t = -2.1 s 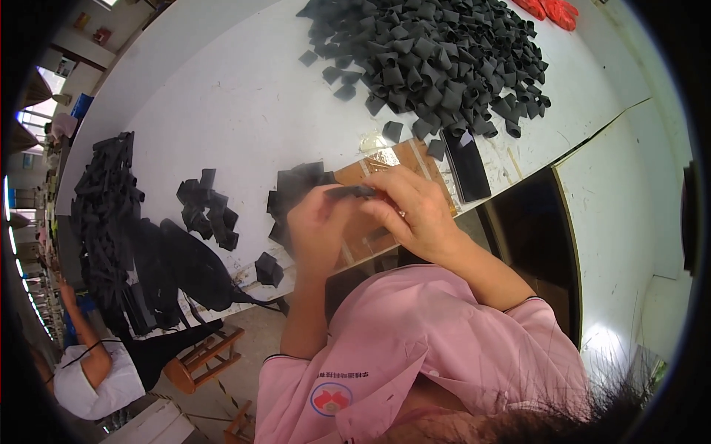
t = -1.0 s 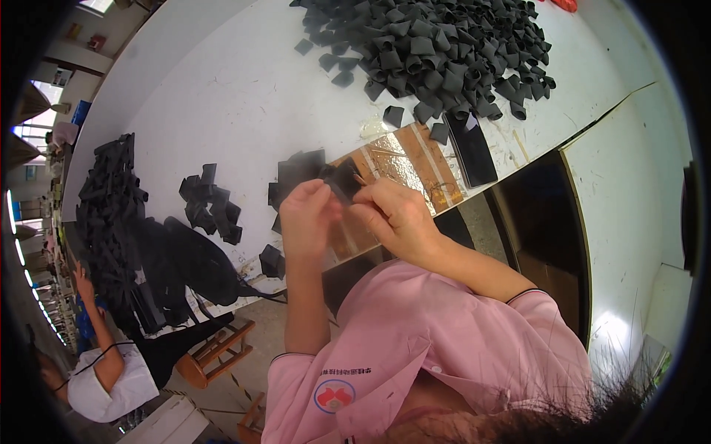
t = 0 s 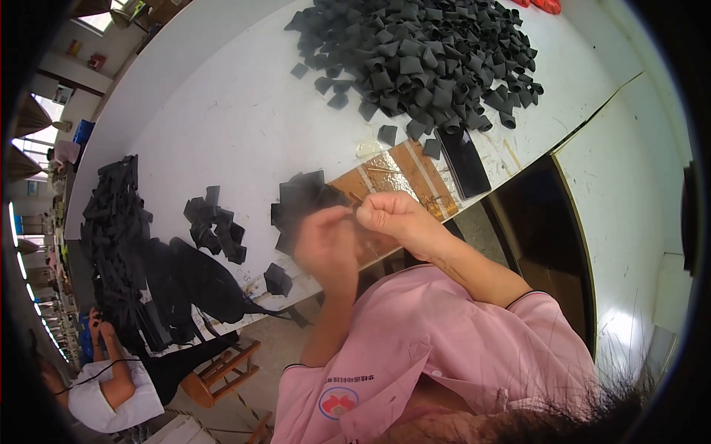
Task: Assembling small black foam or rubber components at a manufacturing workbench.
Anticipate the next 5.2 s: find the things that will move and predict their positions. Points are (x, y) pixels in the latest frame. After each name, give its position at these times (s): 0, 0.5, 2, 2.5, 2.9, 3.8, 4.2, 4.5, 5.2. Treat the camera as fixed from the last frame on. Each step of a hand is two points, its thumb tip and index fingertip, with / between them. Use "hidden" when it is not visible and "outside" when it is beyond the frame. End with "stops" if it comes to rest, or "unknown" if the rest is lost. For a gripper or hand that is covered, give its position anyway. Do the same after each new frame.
thin brown stick tool: (354, 198) hidden (358, 206) (356, 199) (369, 195) hidden hidden hidden hidden
small black fabric sleeve: (354, 211) (354, 205) (390, 137) stops
small black fabric sleeve: hidden hidden (331, 195) (349, 221) (366, 215) (358, 206) (348, 199) (331, 200) (338, 205)
left hand: (337, 220)/(334, 213) (335, 205)/(324, 184) (336, 201)/(327, 198) (340, 224)/(339, 219) (354, 220)/(347, 213) (339, 204)/(338, 184) (350, 212)/(347, 190) (309, 203)/(310, 192) (338, 204)/(333, 197)
right hand: (360, 216)/(361, 228) (355, 187)/(362, 204) (380, 214)/(382, 227) (356, 234)/(357, 223) (376, 215)/(377, 206) (358, 186)/(365, 201) (361, 210)/(364, 186) (353, 215)/(360, 191) (362, 204)/(365, 196)

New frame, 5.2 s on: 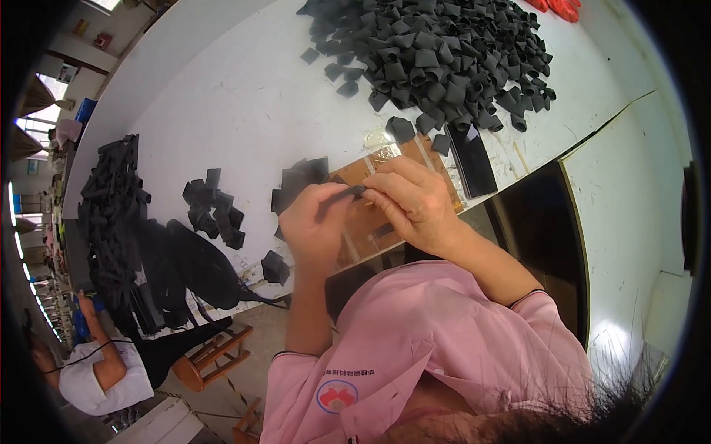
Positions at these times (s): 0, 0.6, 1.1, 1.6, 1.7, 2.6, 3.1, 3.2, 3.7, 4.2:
small black fabric sleeve: (345, 195) (353, 193) (362, 188) (358, 187) (383, 143) hidden hidden hidden hidden hidden
small black fabric sleeve: hidden hidden hidden hidden hidden (374, 214) (368, 210) (365, 212) (370, 209) (361, 197)
left hand: (345, 194)/(341, 187) (349, 200)/(345, 189) (353, 195)/(351, 186) (353, 192)/(348, 182) (336, 192)/(330, 183) (363, 229)/(360, 223) (359, 221)/(359, 220) (354, 221)/(351, 218) (350, 211)/(347, 199) (344, 191)/(323, 161)
right hand: (371, 196)/(374, 188) (367, 196)/(366, 180) (367, 194)/(372, 185) (371, 186)/(375, 178) (391, 145)/(384, 142) (375, 213)/(368, 207) (376, 225)/(375, 215) (371, 222)/(373, 214) (376, 200)/(386, 220) (371, 173)/(374, 169)

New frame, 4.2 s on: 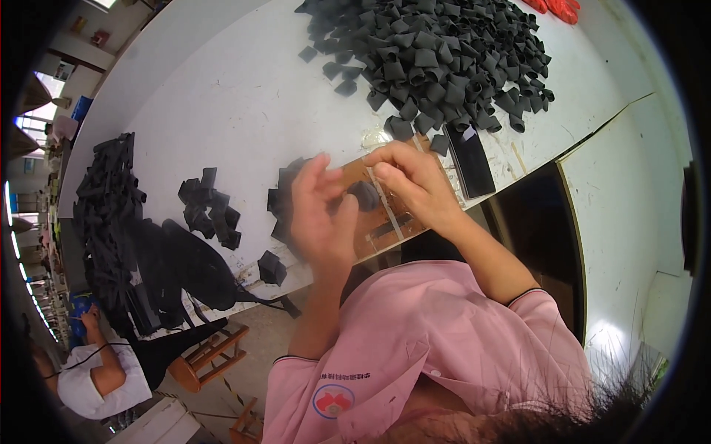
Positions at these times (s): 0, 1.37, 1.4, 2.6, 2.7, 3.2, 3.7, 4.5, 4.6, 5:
small black fabric sleeve: hidden hidden hidden (331, 195) (331, 196) (340, 197) (340, 198) (357, 200) (361, 194) (360, 192)
left hand: (343, 190)/(322, 159) (348, 193)/(349, 185) (349, 193)/(349, 185) (331, 210)/(330, 207) (334, 211)/(333, 209) (322, 199)/(324, 198) (341, 216)/(337, 214) (329, 193)/(337, 175) (335, 184)/(345, 175) (332, 184)/(340, 173)
right hand: (371, 172)/(374, 168) (369, 192)/(371, 187) (368, 191)/(371, 186) (369, 216)/(369, 217) (370, 215)/(368, 219) (364, 221)/(363, 216) (358, 223)/(357, 213) (360, 162)/(370, 189) (361, 167)/(373, 188) (363, 169)/(368, 192)

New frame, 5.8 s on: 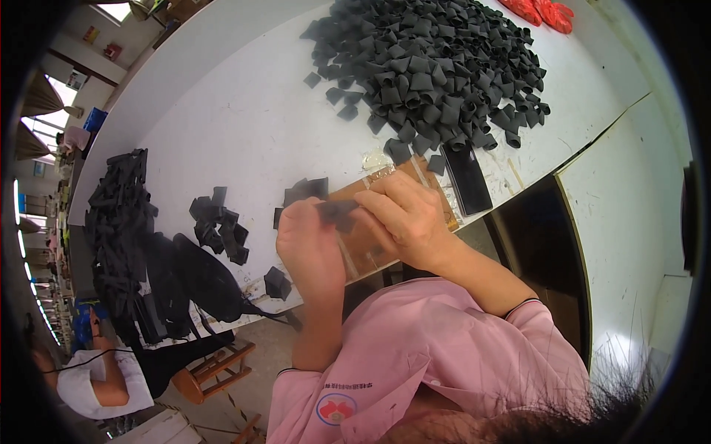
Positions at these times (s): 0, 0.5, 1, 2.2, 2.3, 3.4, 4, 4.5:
small black fabric sleeve: (338, 211) (342, 217) (359, 210) hidden hidden hidden hidden hidden
small black fabric sleeve: hidden hidden hidden (364, 234) (363, 236) (358, 229) (362, 232) (357, 211)
left hand: (304, 208)/(309, 204) (319, 218)/(320, 220) (353, 217)/(352, 202) (360, 254)/(356, 249) (345, 246)/(346, 243) (354, 239)/(345, 234) (337, 229)/(344, 218) (347, 213)/(333, 185)
right hand: (355, 221)/(363, 198) (369, 219)/(363, 206) (374, 221)/(370, 203) (373, 244)/(375, 239) (375, 246)/(374, 235) (373, 239)/(373, 233) (367, 205)/(374, 223) (365, 194)/(367, 193)

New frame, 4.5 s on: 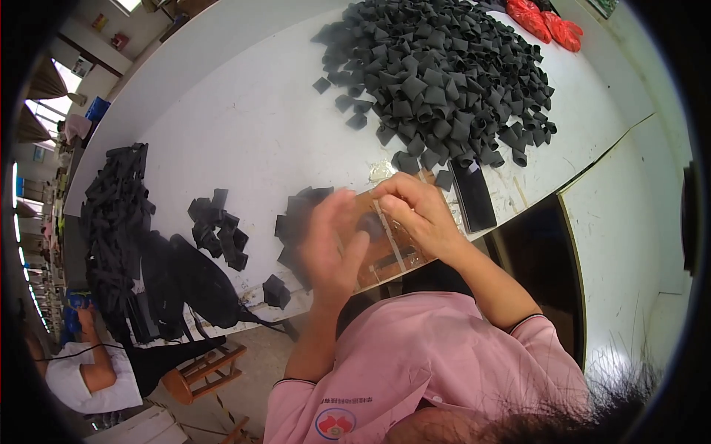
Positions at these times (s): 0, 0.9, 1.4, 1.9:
left hand: (358, 228)/(346, 199) (336, 237)/(340, 227) (366, 231)/(363, 229) (325, 211)/(315, 207)
right hand: (377, 209)/(378, 208) (375, 231)/(377, 220) (382, 233)/(378, 224) (410, 215)/(402, 228)

